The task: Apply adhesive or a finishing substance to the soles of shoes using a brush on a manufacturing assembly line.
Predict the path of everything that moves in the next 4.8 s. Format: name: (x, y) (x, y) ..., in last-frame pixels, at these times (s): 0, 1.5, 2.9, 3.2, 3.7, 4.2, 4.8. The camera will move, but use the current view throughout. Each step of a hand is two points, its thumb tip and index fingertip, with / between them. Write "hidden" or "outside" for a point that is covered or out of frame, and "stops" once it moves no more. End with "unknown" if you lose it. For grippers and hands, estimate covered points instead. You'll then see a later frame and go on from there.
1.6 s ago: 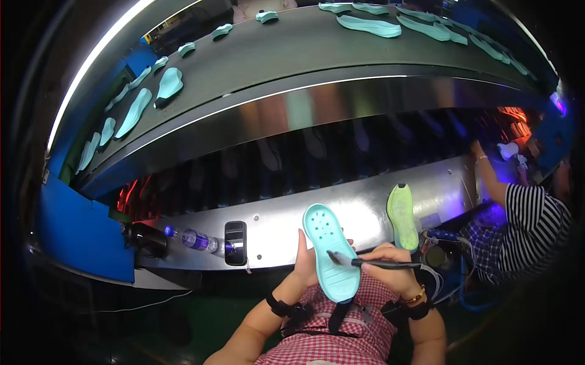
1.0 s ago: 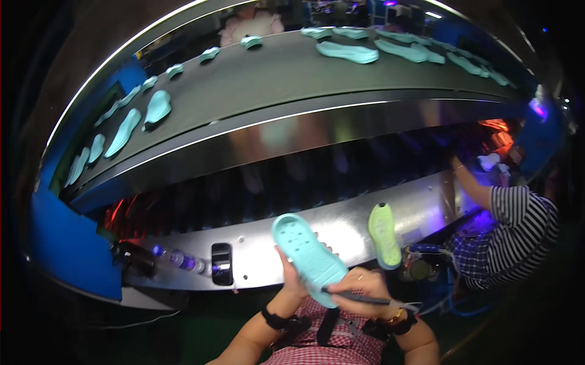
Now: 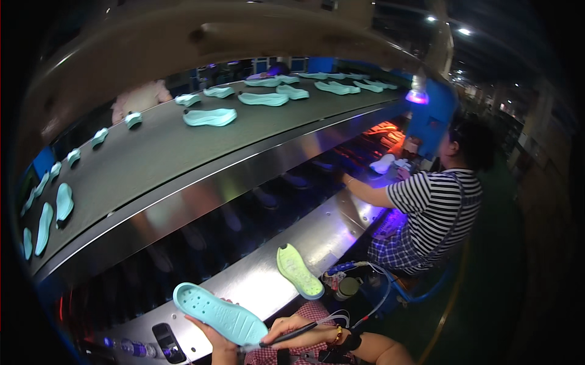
black-handled glue brush: (285, 336) (283, 314) (274, 319) (281, 321) (280, 319) (289, 326) (318, 317)
turquoise shoe sole: (220, 315) (215, 298) (227, 282) (224, 281) (227, 277) (268, 303) (261, 313)
left hand: (184, 315)/(210, 297) (181, 298)/(219, 276) (213, 300)/(235, 283) (209, 296)/(231, 279) (206, 295)/(230, 280) (245, 299)/(262, 299) (244, 307)/(258, 311)
right hand: (275, 347)/(264, 341) (281, 322)/(276, 314) (268, 325)/(262, 316) (271, 325)/(264, 317) (277, 329)/(266, 322) (288, 332)/(276, 330) (313, 320)/(300, 324)

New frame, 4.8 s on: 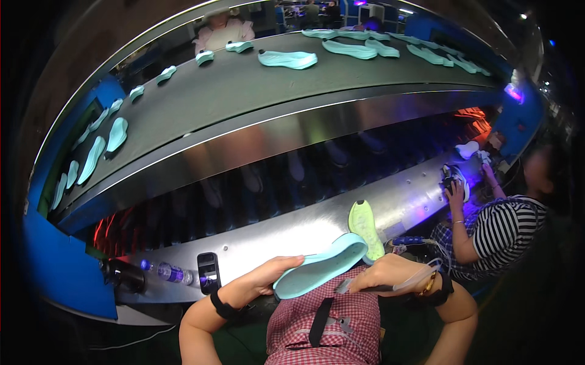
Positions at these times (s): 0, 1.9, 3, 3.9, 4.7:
black-handled glue brush: (375, 287) (373, 256) (384, 250) (370, 250) (382, 245)
turquoise shoe sole: (321, 267) (189, 148) (148, 118) stops
turquoise shoe sole: (288, 59) (288, 59) (288, 59) (276, 59) (286, 104)
left hand: (305, 256)/(315, 264) (162, 164)/(194, 147) (302, 95)/(278, 86) (306, 90)/(285, 59) (260, 118)/(254, 117)
right hand: (368, 290)/(354, 290) (372, 264)/(369, 258) (390, 250)/(384, 244) (377, 255)/(373, 251) (383, 249)/(374, 247)

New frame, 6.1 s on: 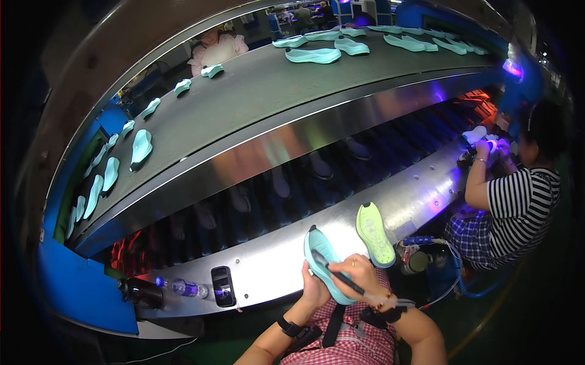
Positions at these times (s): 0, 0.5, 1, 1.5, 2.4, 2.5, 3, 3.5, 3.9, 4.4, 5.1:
black-handled glue brush: (340, 276) (358, 276) (356, 277) (366, 283) (373, 295) (381, 294) (381, 291) (343, 282) (352, 288) (360, 284) (357, 276)
turquoise shoe sole: (329, 266) (330, 273) (305, 262) (295, 253) (350, 276) (343, 279) (321, 269) (310, 264) (307, 262) (293, 255) (309, 231)
left hand: (303, 260)/(330, 254) (297, 258)/(333, 251) (269, 261)/(308, 246) (252, 258)/(299, 236) (333, 276)/(346, 275) (328, 279)/(341, 278) (279, 258)/(304, 263) (278, 255)/(316, 245) (265, 259)/(307, 240) (254, 257)/(299, 235) (283, 250)/(314, 233)
right hand: (336, 276)/(334, 268) (345, 285)/(341, 276) (351, 289)/(347, 277) (356, 292)/(350, 282) (373, 303)/(360, 297) (378, 301)/(364, 296) (379, 302)/(372, 292) (341, 287)/(339, 278) (344, 296)/(339, 285) (358, 297)/(351, 287) (348, 285)/(344, 273)

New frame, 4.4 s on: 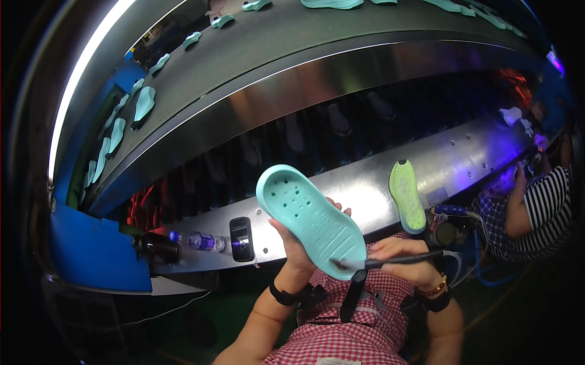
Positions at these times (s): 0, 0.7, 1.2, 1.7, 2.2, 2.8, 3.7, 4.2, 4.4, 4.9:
black-handled glue brush: (384, 262) (383, 253) (382, 280) (400, 279) (411, 259) (395, 243) (418, 234) (419, 214) (419, 213) (425, 208)
turquoise shoe sole: (312, 222) (334, 194) (358, 203) (368, 248) (359, 242) (363, 227) (240, 104) (162, 83) stops
turquoise shoe sole: (332, 3) (332, 3) (332, 3) (332, 3) (332, 3) (332, 3) (332, 3) (332, 3) (332, 3) outside
left hand: (266, 221)/(321, 195) (300, 212)/(338, 193) (321, 208)/(351, 206) (355, 236)/(368, 238) (346, 236)/(358, 235) (341, 228)/(358, 225) (189, 122)/(226, 95) (256, 49)/(243, 42) (341, 47)/(319, 29) (339, 39)/(317, 9)
right hand: (380, 276)/(374, 264) (372, 262)/(369, 248) (373, 287)/(366, 276) (400, 281)/(385, 278) (410, 267)/(399, 259) (393, 243)/(389, 234) (427, 238)/(422, 228) (426, 214)/(419, 207) (426, 213)/(420, 205) (427, 211)/(423, 205)

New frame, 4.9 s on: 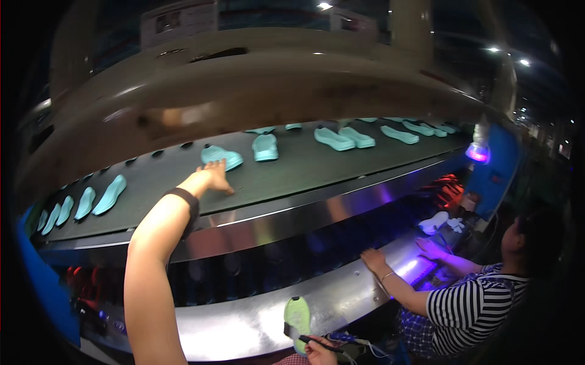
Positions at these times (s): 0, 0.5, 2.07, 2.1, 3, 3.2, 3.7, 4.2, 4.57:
black-handled glue brush: (309, 340) (290, 335) (286, 350) (282, 352) (229, 363) outside outside outside outside
turquoise shoe sole: (221, 158) (226, 155) (168, 327) (176, 343) (219, 353) (205, 350) (208, 351) (181, 337) (183, 335)
left hand: (231, 194)/(222, 158) (265, 166)/(253, 143) (164, 326)/(190, 321) (170, 333)/(204, 335) (197, 340)/(227, 338) (183, 333)/(218, 337) (182, 335)/(218, 333) (154, 329)/(186, 320) (153, 326)/(188, 315)
right hand: (311, 343)/(308, 337) (292, 344)/(288, 337) (290, 354)/(288, 346) (286, 355)/(284, 347) outside/(221, 358) outside outside/(230, 359) outside outside

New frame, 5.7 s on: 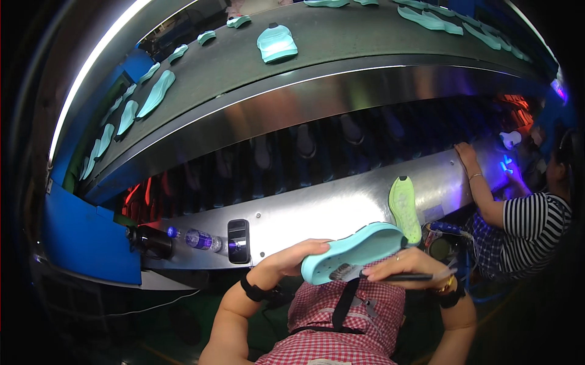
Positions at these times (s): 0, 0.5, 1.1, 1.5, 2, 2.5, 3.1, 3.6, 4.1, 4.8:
black-handled glue brush: (382, 275) (391, 286) (370, 287) (378, 281) (378, 253) (368, 276) (390, 277) (407, 282) (411, 254) (391, 236)
turquoise shoe sole: (354, 253) (323, 242) (318, 236) (315, 232) (329, 208) (330, 204) (366, 217) (368, 253) (363, 239) (371, 229)
left hand: (329, 246)/(344, 247) (274, 217)/(322, 220) (273, 224)/(317, 212) (263, 222)/(312, 203) (280, 220)/(315, 194) (304, 222)/(321, 198) (326, 216)/(358, 211) (355, 241)/(367, 245) (349, 233)/(358, 231) (354, 229)/(364, 224)
right hand: (384, 286)/(373, 278) (382, 288)/(378, 280) (366, 291)/(361, 283) (369, 285)/(364, 274) (377, 260)/(372, 248) (361, 284)/(358, 273) (383, 287)/(377, 279) (400, 287)/(388, 284) (410, 263)/(401, 252) (381, 240)/(376, 237)

